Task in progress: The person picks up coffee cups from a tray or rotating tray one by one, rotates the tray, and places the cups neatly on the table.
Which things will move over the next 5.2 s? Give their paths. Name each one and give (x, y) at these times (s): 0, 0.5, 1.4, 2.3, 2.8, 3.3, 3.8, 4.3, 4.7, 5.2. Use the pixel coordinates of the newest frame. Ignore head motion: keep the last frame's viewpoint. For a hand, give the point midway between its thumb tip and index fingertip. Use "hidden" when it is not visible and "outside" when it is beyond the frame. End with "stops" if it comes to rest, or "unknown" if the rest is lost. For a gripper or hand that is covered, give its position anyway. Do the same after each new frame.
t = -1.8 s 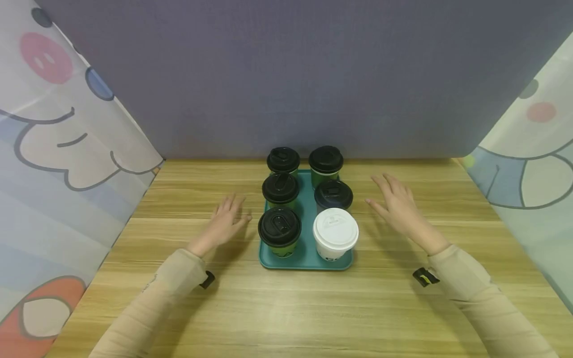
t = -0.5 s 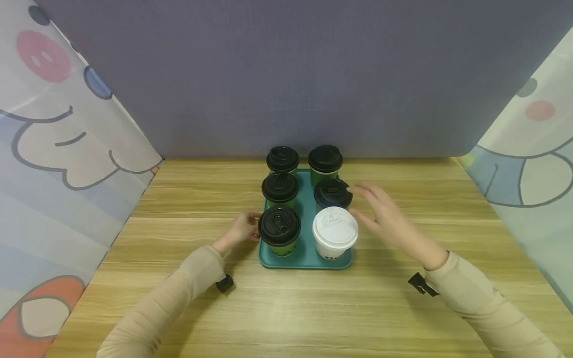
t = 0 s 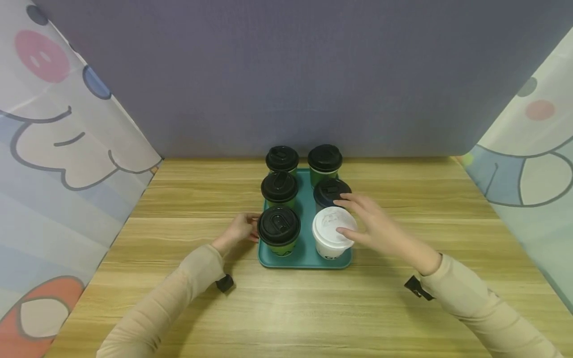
white coffee cup with white lid: (334, 234) (334, 234) (334, 233) (344, 228) (369, 216) (388, 197) (398, 181) (410, 172) (420, 168) (424, 166)
right hand: (338, 219) (329, 233) (321, 237) (334, 229) (364, 211) (384, 188) (395, 169) (410, 158) (422, 152) (427, 152)

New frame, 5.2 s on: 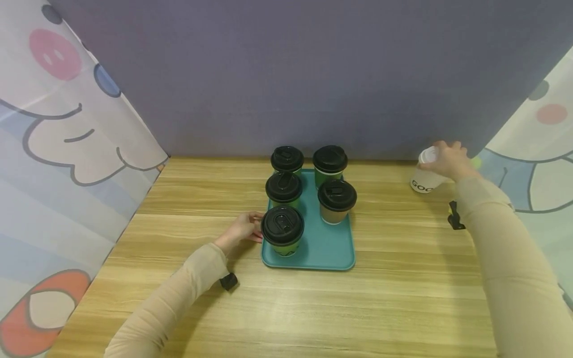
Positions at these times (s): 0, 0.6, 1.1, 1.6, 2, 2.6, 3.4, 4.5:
right hand: (434, 155) (433, 154) (432, 152) (429, 145) (419, 141) (397, 151) (364, 165) (311, 200)

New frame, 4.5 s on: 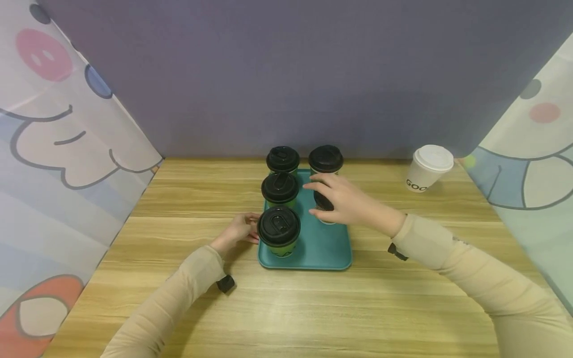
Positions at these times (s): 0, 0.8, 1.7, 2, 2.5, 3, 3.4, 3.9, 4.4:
green coffee cup with black lid: (279, 232) (279, 232) (279, 233) (279, 232) (279, 232) (282, 233) (295, 230) (320, 222) (343, 218)
right hand: (307, 200) (281, 226) (266, 238) (264, 239) (263, 239) (268, 240) (282, 235) (309, 224) (333, 216)

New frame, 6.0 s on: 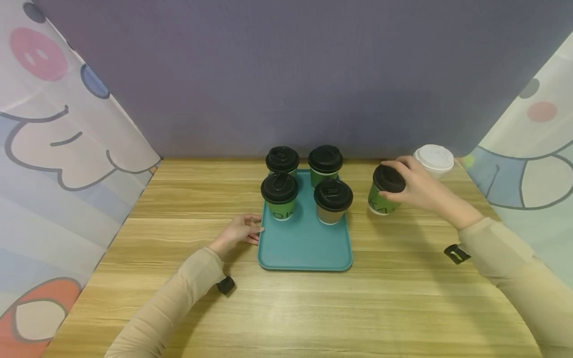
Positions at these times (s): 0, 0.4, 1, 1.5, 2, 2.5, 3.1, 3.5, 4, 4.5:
green coffee cup with black lid: (388, 189) (387, 182) (386, 171) stops
right hand: (388, 179) (383, 171) (381, 159) (380, 154) (383, 154) (384, 154) (372, 153) (358, 161) (332, 181) (322, 198)

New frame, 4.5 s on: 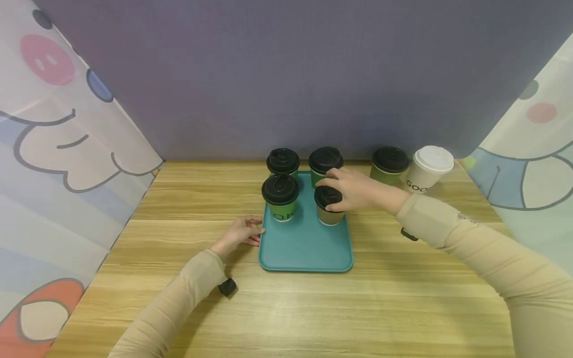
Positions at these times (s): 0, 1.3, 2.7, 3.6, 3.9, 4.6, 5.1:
brown coffee cup with black lid: (332, 203) (332, 203) (341, 200) (362, 198) (372, 198) (396, 199) (412, 200)
right hand: (322, 198) (319, 206) (330, 200) (354, 196) (366, 195) (392, 195) (407, 195)

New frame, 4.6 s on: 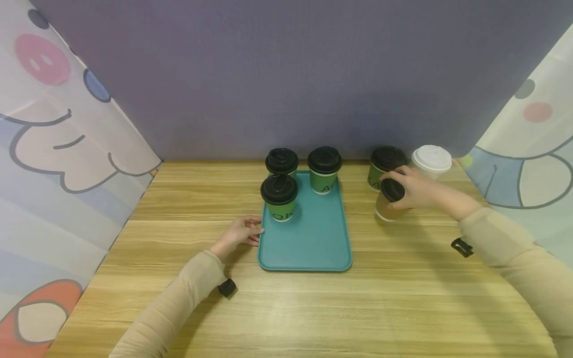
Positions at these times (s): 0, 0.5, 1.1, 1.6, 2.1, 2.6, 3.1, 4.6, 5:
brown coffee cup with black lid: (395, 198) (410, 200) (426, 202) (440, 204) (448, 205) (449, 207) stops
right hand: (390, 194) (406, 195) (423, 196) (439, 196) (445, 197) (447, 199) (447, 201) (400, 189) (371, 189)

